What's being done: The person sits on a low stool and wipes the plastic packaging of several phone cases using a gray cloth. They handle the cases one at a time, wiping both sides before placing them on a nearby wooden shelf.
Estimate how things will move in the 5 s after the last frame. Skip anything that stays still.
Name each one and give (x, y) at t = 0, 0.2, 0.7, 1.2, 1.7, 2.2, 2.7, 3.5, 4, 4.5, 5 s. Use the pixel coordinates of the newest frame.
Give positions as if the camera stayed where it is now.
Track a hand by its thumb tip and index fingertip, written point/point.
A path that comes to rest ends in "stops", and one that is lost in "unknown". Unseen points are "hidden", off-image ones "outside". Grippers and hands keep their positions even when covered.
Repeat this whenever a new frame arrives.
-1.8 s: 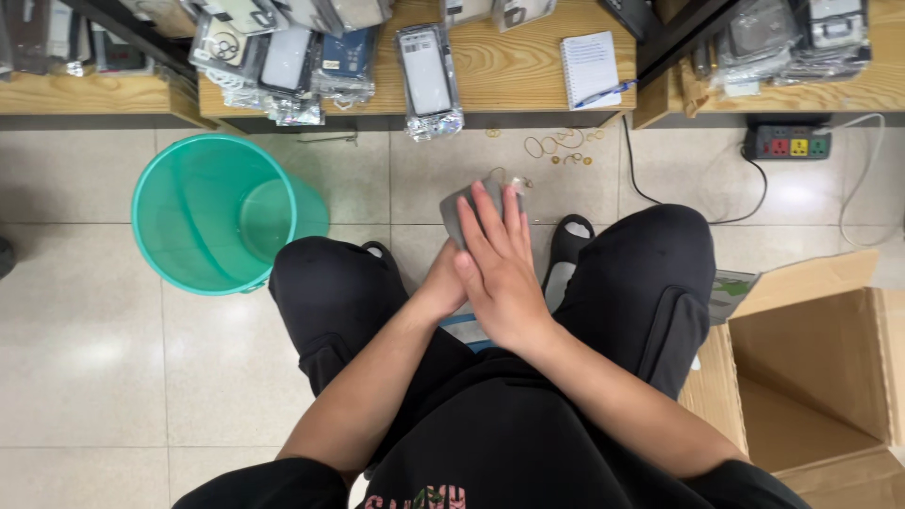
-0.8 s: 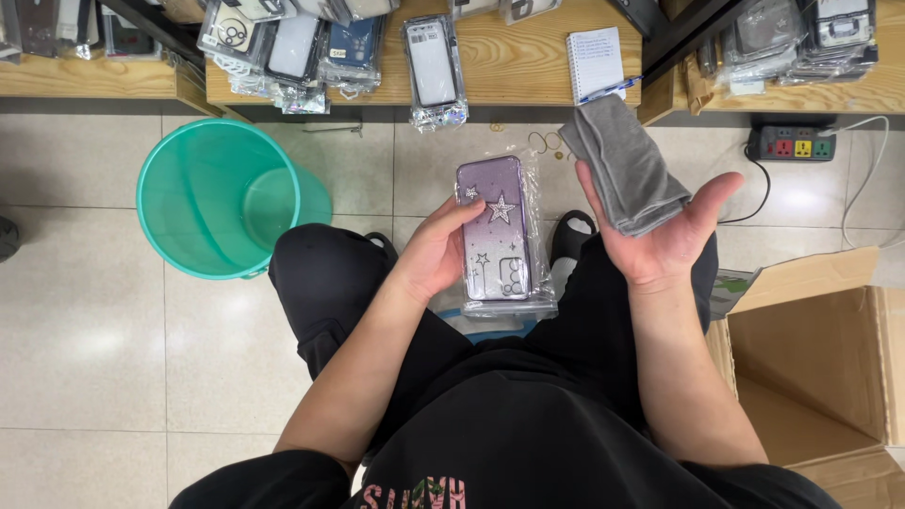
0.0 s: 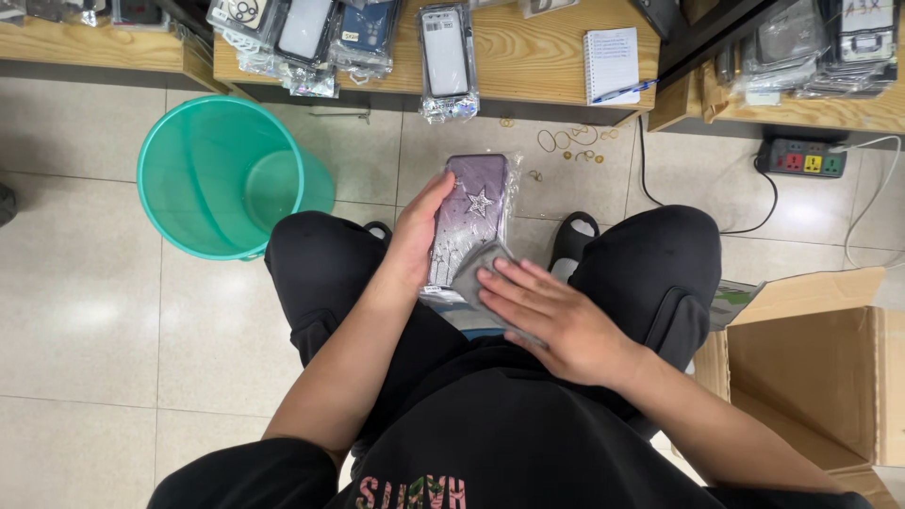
purple star phone case in plastic packaging: (470, 226) (487, 247) (480, 219) (470, 208) (473, 196) (475, 228) (481, 236) (500, 250) (503, 231) (509, 244) (500, 260)
gray cloth: (485, 279) (524, 186) (477, 251) (445, 267) (438, 207) (494, 126) (503, 136) (522, 174) (513, 185) (543, 189) (595, 226)
left hand: (456, 181)/(464, 173) (483, 194)/(493, 183) (460, 187)/(483, 184) (420, 174)/(500, 179) (419, 179)/(466, 190) (447, 175)/(496, 157) (436, 175)/(507, 165) (523, 256)/(529, 213) (517, 245)/(526, 215) (517, 252)/(537, 209) (506, 238)/(495, 217)
right hand: (501, 339)/(482, 302) (530, 241)/(523, 195) (485, 307)/(469, 268) (450, 335)/(433, 291) (448, 274)/(429, 229) (493, 164)/(493, 120) (498, 182)/(497, 135) (521, 211)/(524, 169) (528, 215)/(525, 177) (561, 220)/(560, 184) (604, 276)/(612, 224)

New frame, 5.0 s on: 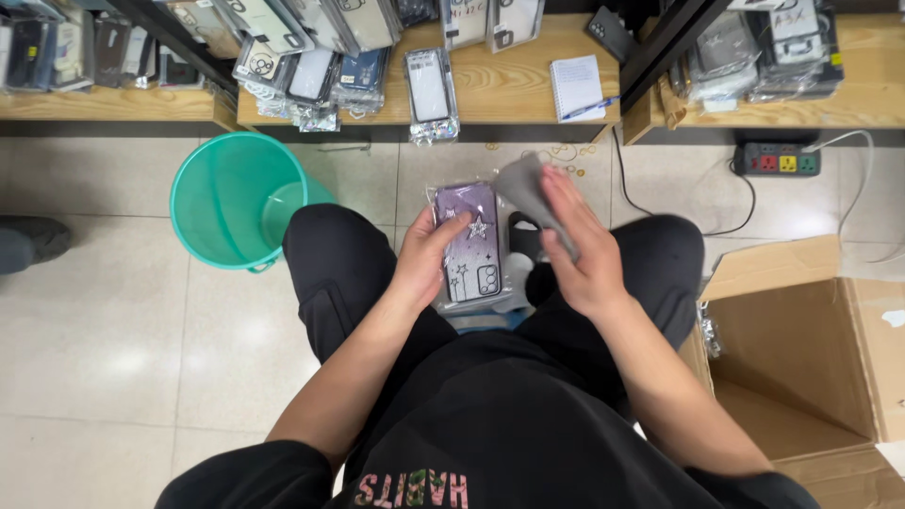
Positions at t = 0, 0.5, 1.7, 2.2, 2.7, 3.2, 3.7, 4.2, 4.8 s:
purple star phone case in plastic packaging: (468, 243) (460, 200) (414, 211) (445, 191) (402, 104) (401, 77) (381, 143) (360, 106) (401, 95)
gray cloth: (529, 191) (523, 238) (424, 205) (476, 202) (416, 183) (386, 120) (418, 164) (424, 139) (456, 130)
left hand: (470, 222)/(462, 206) (452, 176)/(446, 165) (412, 183)/(413, 181) (439, 170)/(443, 171) (382, 90)/(431, 96) (345, 97)/(430, 91) (366, 122)/(414, 130) (347, 106)/(415, 102) (408, 99)/(454, 119)
right hand: (542, 233)/(542, 188) (552, 290)/(529, 247) (439, 252)/(431, 204) (497, 240)/(487, 197) (421, 245)/(407, 193) (409, 172)/(394, 116) (435, 211)/(428, 160) (424, 197)/(425, 140) (451, 193)/(468, 137)

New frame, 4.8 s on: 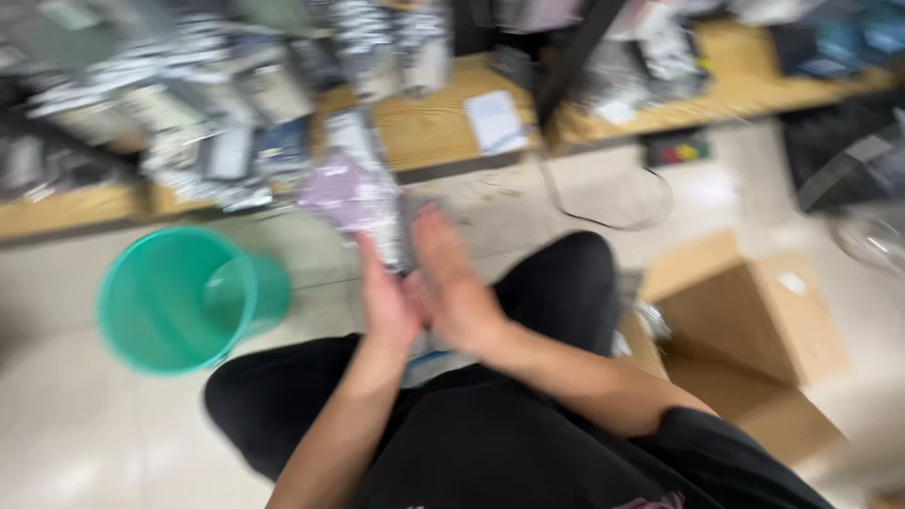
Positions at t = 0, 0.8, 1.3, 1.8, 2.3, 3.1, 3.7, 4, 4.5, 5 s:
purple star phone case in plastic packaging: (353, 201) (436, 216) (416, 244) (377, 208) (379, 177) (388, 191) (397, 199) (414, 220) (406, 193) (409, 214)
gray cloth: (413, 223) (473, 234) (465, 232) (405, 260) (399, 234) (435, 180) (453, 214) (433, 154) (382, 220) (377, 268)
left hand: (363, 210)/(408, 207) (446, 236)/(491, 226) (407, 251)/(460, 240) (367, 227)/(416, 204) (357, 180)/(408, 180) (363, 206)/(417, 187) (389, 206)/(418, 199) (400, 211)/(443, 210) (408, 208)/(440, 214) (399, 211)/(436, 231)
right hand: (420, 283)/(426, 228) (465, 284)/(472, 236) (456, 281)/(468, 234) (408, 318)/(407, 273) (396, 289)/(394, 244) (439, 221)/(439, 180) (476, 215)/(461, 193) (456, 197)/(443, 146) (403, 275)/(378, 241) (397, 342)/(370, 315)

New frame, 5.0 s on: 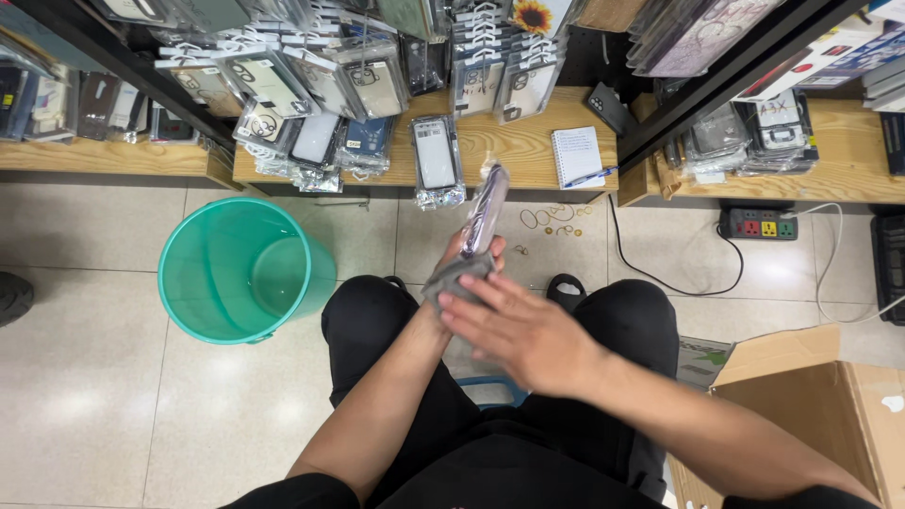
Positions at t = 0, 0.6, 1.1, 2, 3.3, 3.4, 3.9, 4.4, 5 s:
purple star phone case in plastic packaging: (481, 226) (485, 226) (486, 220) (514, 250) (423, 209) (415, 204) (416, 202) (452, 209) (446, 201)
gray cloth: (458, 279) (457, 280) (467, 259) (638, 158) (497, 202) (462, 241) (481, 218) (550, 177) (502, 262)
left hand: (473, 221)/(505, 249) (481, 227)/(498, 207) (473, 246)/(505, 243) (515, 255)/(510, 231) (428, 213)/(451, 186) (418, 211)/(457, 195) (415, 210)/(457, 186) (460, 209)/(488, 199) (467, 206)/(495, 208)
right hand: (464, 360)/(443, 326) (462, 359)/(441, 322) (461, 347)/(446, 308) (712, 157)/(679, 128) (496, 255)/(495, 212) (477, 303)/(456, 259) (493, 290)/(468, 235) (566, 253)/(539, 197) (539, 285)/(519, 230)

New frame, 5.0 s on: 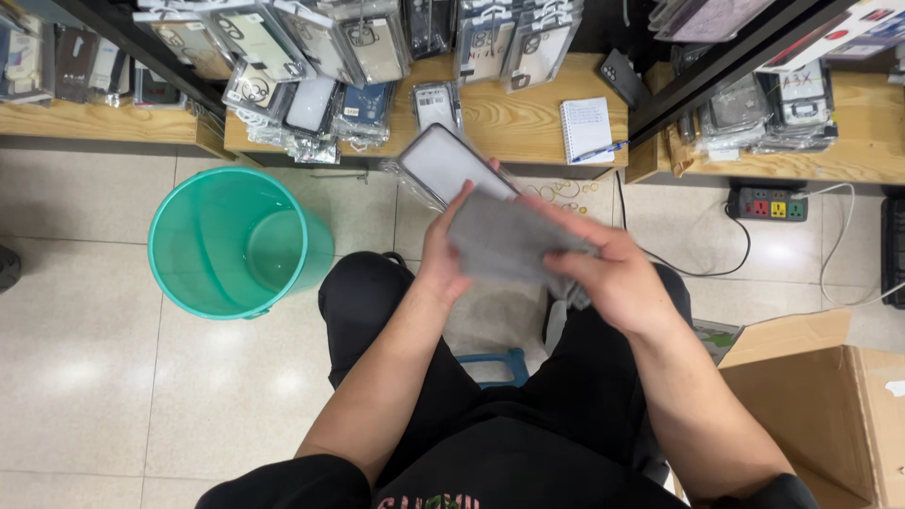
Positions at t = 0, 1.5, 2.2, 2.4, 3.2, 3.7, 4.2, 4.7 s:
purple star phone case in plastic packaging: (452, 177) (491, 201) (519, 229) (509, 229) (518, 245) (508, 201) (501, 209) (508, 249)
gray cloth: (512, 243) (507, 236) (518, 221) (514, 229) (522, 169) (478, 247) (460, 276) (514, 167)
left hand: (475, 182)/(504, 185) (469, 196)/(514, 197) (490, 203)/(536, 205) (476, 196)/(532, 200) (500, 213)/(552, 229) (487, 207)/(543, 214) (464, 195)/(522, 190) (481, 217)/(533, 213)
right hand: (550, 267)/(531, 209) (511, 307)/(503, 264) (531, 224)/(532, 178) (495, 270)/(515, 195) (522, 198)/(533, 139) (466, 296)/(445, 253) (447, 322)/(436, 268) (504, 198)/(520, 131)

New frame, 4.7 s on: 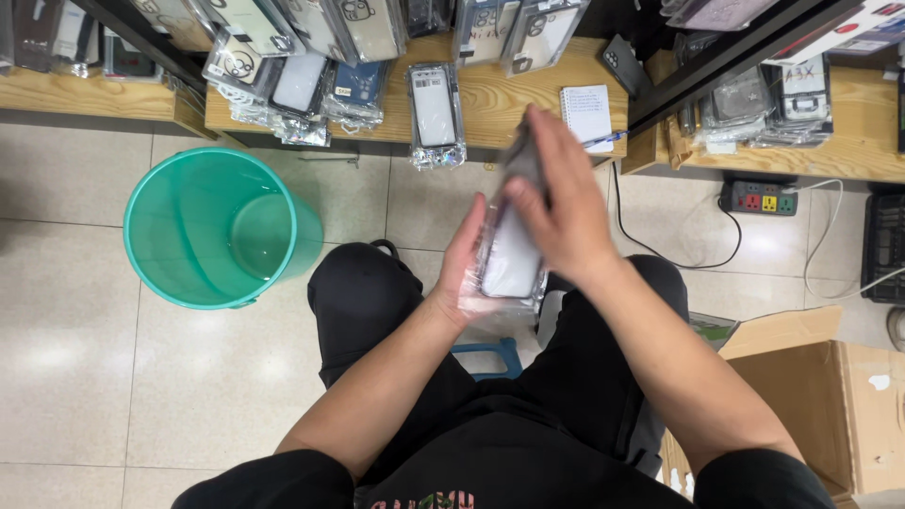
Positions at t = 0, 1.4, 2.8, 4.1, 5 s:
purple star phone case in plastic packaging: (512, 240) (529, 236) (525, 247) hidden (515, 210)
gray cloth: (523, 156) (553, 118) (573, 171) (483, 217) (480, 197)
left hand: (485, 206)/(539, 204) (524, 231)/(506, 193) (523, 236)/(527, 195) (485, 229)/(480, 194) (460, 195)/(477, 185)
right hand: (511, 188)/(532, 117) (556, 128)/(564, 98) (574, 191)/(603, 143) (464, 257)/(488, 191) (486, 243)/(472, 202)

